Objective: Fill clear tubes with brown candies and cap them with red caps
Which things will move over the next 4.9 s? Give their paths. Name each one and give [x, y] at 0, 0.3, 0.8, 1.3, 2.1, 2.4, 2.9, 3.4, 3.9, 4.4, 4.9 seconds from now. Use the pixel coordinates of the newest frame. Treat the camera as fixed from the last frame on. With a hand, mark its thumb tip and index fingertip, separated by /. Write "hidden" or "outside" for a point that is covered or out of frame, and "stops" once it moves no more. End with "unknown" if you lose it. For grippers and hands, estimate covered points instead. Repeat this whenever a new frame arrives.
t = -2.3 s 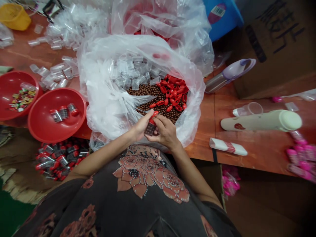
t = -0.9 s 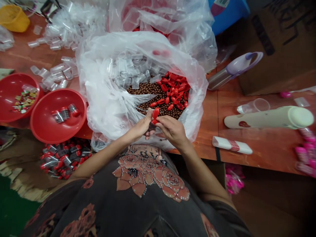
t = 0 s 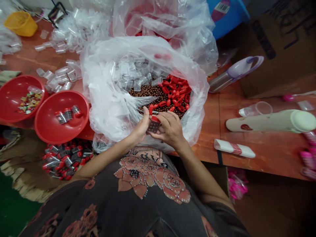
clear plastic tube: [154, 126] [150, 127] [150, 131] [124, 129] [78, 124] stops
red cap: [155, 118] [153, 117] [150, 123] [125, 122] [82, 119] stops
clear plastic tube: hidden hidden hidden hidden hidden [154, 107] [164, 102] [158, 108] [159, 114] [158, 117] [157, 120]
red cap: hidden hidden hidden hidden [165, 107] [186, 107] [178, 118] [173, 113] [167, 109] [164, 112] [160, 112]
left hand: [148, 107]/[164, 121] [150, 111]/[161, 121] [150, 114]/[153, 123] [56, 84]/[59, 89] [149, 90]/[147, 86] [154, 111]/[153, 109] [167, 107]/[166, 103] [161, 109]/[160, 106] [159, 118]/[160, 111] [160, 120]/[162, 113] [155, 103]/[163, 117]
right hand: [151, 131]/[152, 117] [150, 132]/[157, 114] [144, 134]/[147, 116] [164, 113]/[161, 106] [161, 107]/[162, 103] [181, 105]/[182, 101] [180, 116]/[178, 111] [173, 116]/[173, 110] [167, 113]/[167, 105] [164, 117]/[163, 108] [154, 124]/[157, 109]

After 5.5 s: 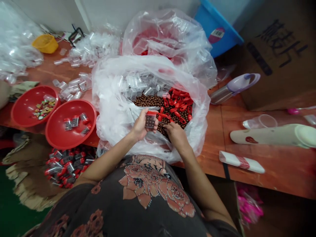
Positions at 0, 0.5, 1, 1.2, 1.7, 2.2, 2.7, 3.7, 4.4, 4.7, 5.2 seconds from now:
clear plastic tube: [150, 122] [158, 130] [157, 129] [158, 131] [159, 131] [105, 118] hidden hidden hidden hidden hidden
red cap: [152, 113] [161, 123] [161, 121] [162, 123] [161, 124] [105, 110] hidden hidden hidden hidden hidden
clear plastic tube: hidden hidden hidden hidden hidden hidden hidden [159, 118] [171, 116] [165, 119] [164, 123]
red cap: hidden hidden hidden hidden hidden hidden hidden [186, 128] [176, 135] [183, 123] [173, 116]
left hand: [147, 105]/[160, 115] [158, 114]/[166, 127] [155, 111]/[167, 121] [156, 112]/[168, 123] [160, 114]/[163, 129] [100, 107]/[109, 109] [120, 92]/[121, 94] [157, 118]/[156, 118] [174, 119]/[170, 115] [167, 123]/[167, 116] [166, 128]/[167, 120]
right hand: [166, 127]/[161, 127] [165, 122]/[162, 120] [171, 128]/[173, 120] [175, 124]/[176, 120] [153, 136]/[161, 116] [147, 137]/[150, 120] [165, 122]/[161, 118] [176, 131]/[181, 126] [177, 137]/[172, 131] [184, 128]/[183, 119] [177, 120]/[173, 112]

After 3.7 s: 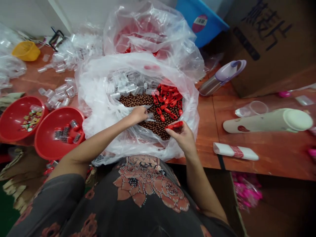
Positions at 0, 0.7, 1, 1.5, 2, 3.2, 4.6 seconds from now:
clear plastic tube: [150, 117] [160, 114] [153, 119] [152, 123] [153, 123] [149, 129] hidden
red cap: [175, 125] [167, 133] [172, 121] [160, 115] [158, 119] [151, 121] hidden
left hand: [148, 117]/[147, 118] [163, 117]/[159, 113] [155, 122]/[155, 115] [153, 128]/[155, 119] [155, 129]/[156, 119] [149, 113]/[159, 116] [40, 105]/[50, 114]
right hand: [166, 129]/[171, 124] [168, 135]/[163, 129] [173, 125]/[172, 116] [164, 119]/[160, 110] [163, 121]/[156, 114] [153, 132]/[158, 116] [154, 127]/[152, 119]

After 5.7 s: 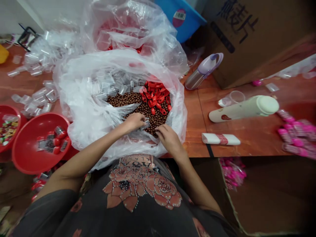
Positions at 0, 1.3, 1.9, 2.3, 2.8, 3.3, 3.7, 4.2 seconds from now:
clear plastic tube: [146, 122] [142, 117] [147, 120] [146, 123] [149, 125] [149, 123] [148, 125] [141, 130]
red cap: hidden [163, 111] [160, 113] [146, 118] [148, 116] [146, 115] [146, 116] [145, 120]
left hand: [146, 125]/[146, 124] [144, 119]/[143, 111] [147, 124]/[149, 115] [150, 126]/[152, 119] [150, 127]/[152, 120] [149, 126]/[152, 121] [149, 126]/[152, 121] [141, 111]/[151, 119]
right hand: [158, 131]/[154, 131] [162, 113]/[162, 106] [162, 114]/[160, 109] [156, 118]/[151, 115] [144, 131]/[149, 116] [145, 131]/[147, 112] [146, 130]/[147, 115] [140, 136]/[143, 119]

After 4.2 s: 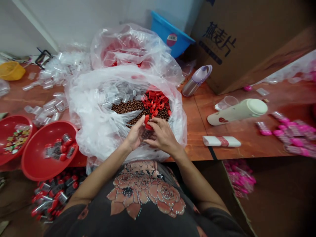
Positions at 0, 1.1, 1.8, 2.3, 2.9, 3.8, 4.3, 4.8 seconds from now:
red cap: [148, 124] [143, 118] [144, 125] hidden hidden hidden hidden hidden
clear plastic tube: hidden hidden hidden hidden hidden [165, 123] [161, 118] [152, 114]
left hand: [144, 116]/[154, 122] [139, 111]/[148, 119] [140, 115]/[152, 123] [42, 121]/[41, 118] [139, 98]/[144, 95] [167, 124]/[166, 122] [161, 121]/[159, 116] [152, 117]/[154, 109]
right hand: [144, 139]/[147, 123] [141, 140]/[145, 112] [141, 142]/[143, 120] [156, 126]/[152, 121] [159, 127]/[156, 126] [176, 125]/[172, 123] [174, 123]/[171, 119] [161, 117]/[160, 107]

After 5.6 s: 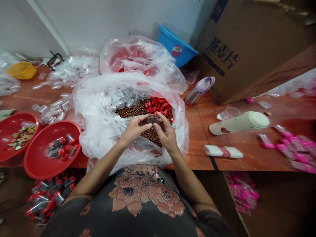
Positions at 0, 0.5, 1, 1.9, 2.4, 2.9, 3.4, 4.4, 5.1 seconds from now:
clear plastic tube: [152, 119] [150, 126] [139, 123] [138, 127] [148, 132] [151, 133] [153, 136] [155, 135] [153, 138]
red cap: hidden hidden hidden [150, 125] [161, 124] [155, 130] [156, 131] [156, 129] [156, 132]
left hand: [154, 126]/[156, 117] [147, 129]/[149, 121] [141, 125]/[141, 118] [139, 124]/[140, 123] [150, 131]/[152, 128] [152, 133]/[156, 128] [154, 134]/[157, 129] [154, 132]/[157, 129] [153, 135]/[153, 129]
right hand: [155, 125]/[156, 113] [159, 125]/[157, 117] [160, 122]/[155, 118] [152, 124]/[149, 120] [160, 125]/[161, 125] [159, 132]/[156, 127] [159, 134]/[155, 126] [149, 139]/[153, 126] [147, 145]/[154, 126]

